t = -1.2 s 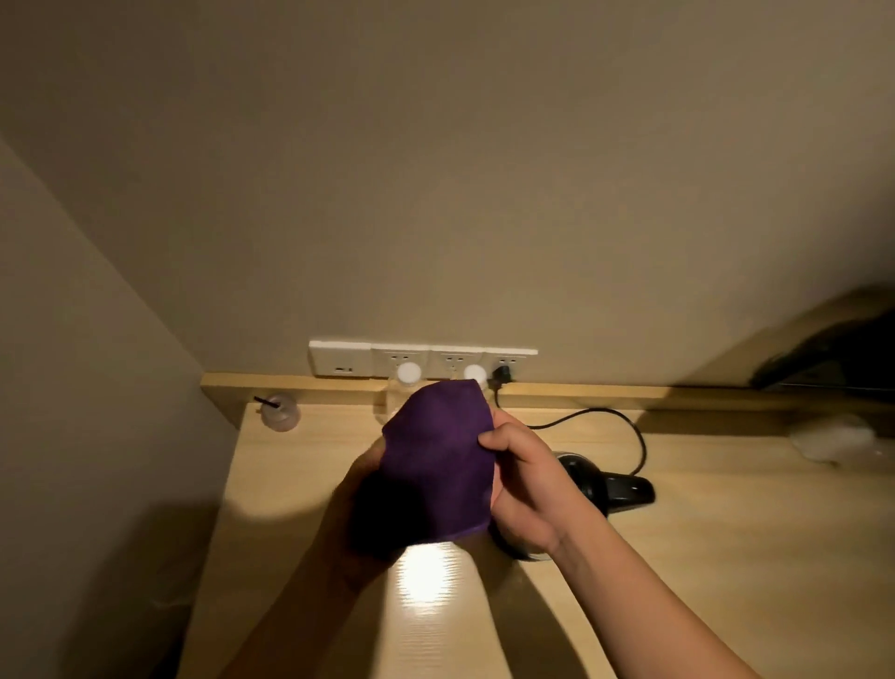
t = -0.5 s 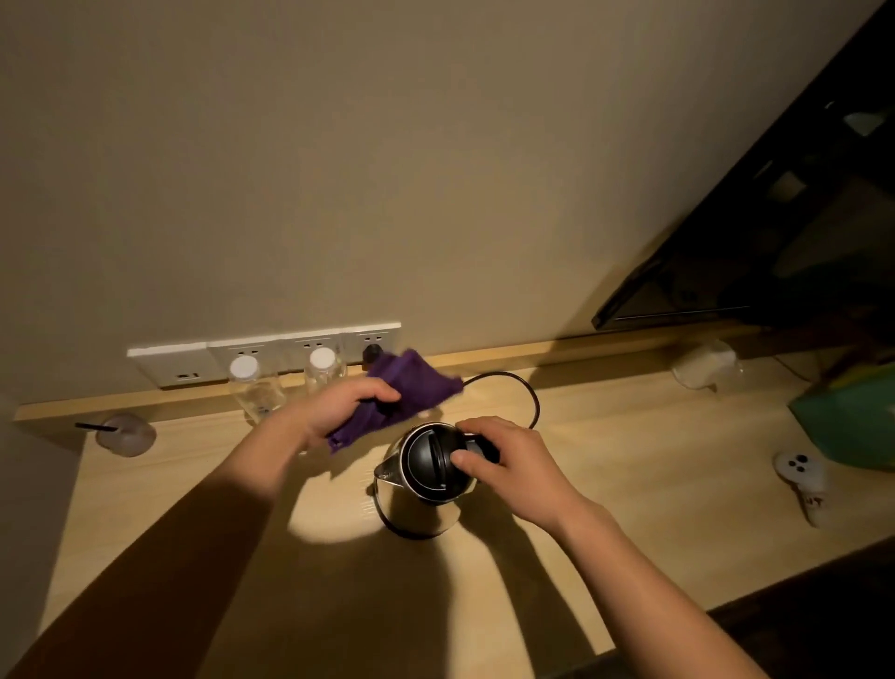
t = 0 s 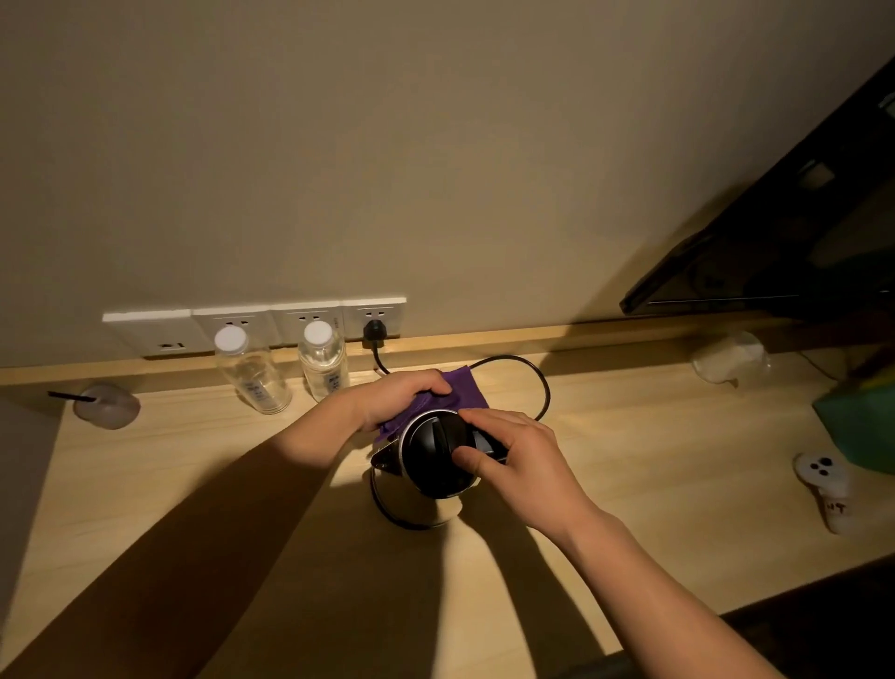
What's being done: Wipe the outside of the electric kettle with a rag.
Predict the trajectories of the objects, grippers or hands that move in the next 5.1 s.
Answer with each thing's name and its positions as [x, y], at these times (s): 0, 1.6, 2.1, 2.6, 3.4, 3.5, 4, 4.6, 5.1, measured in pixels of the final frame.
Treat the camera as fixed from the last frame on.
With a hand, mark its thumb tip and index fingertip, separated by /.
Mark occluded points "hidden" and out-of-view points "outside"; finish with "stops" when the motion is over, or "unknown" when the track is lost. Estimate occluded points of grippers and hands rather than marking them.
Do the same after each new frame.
purple cloth rag: [436, 398] [368, 488] [368, 480] [367, 473] [380, 484] [373, 439] [412, 401] [380, 524] [340, 653]
left hand: [451, 387]/[453, 403] [390, 490]/[398, 473] unknown
right hand: [455, 448]/[454, 410] [452, 454]/[451, 418] [453, 457]/[450, 425] [458, 455]/[454, 420] [463, 457]/[461, 416] [460, 457]/[461, 416] [461, 454]/[459, 411] [455, 450]/[458, 414] [419, 522]/[391, 542]

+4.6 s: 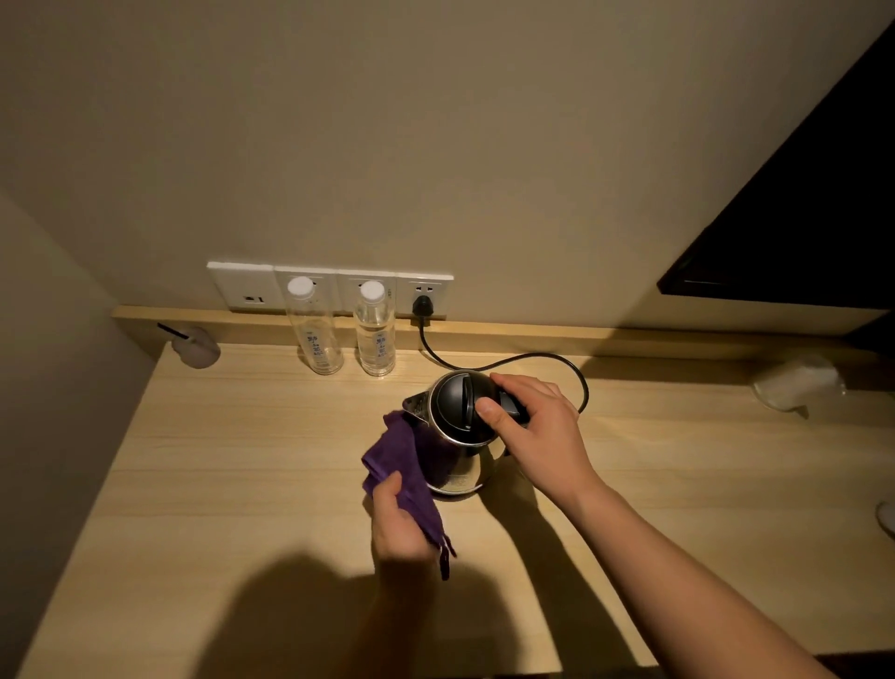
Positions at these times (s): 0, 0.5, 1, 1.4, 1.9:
purple cloth rag: [406, 473] [353, 527] [226, 461] [217, 411] [227, 416]
left hand: [399, 475]/[400, 471] [279, 492]/[329, 487] [180, 450]/[197, 426] [176, 386]/[188, 371] [190, 401]/[185, 392]
right hand: [480, 397]/[488, 374] [436, 434]/[410, 449] [274, 421]/[265, 414] [266, 399]/[253, 393] [273, 404]/[276, 400]

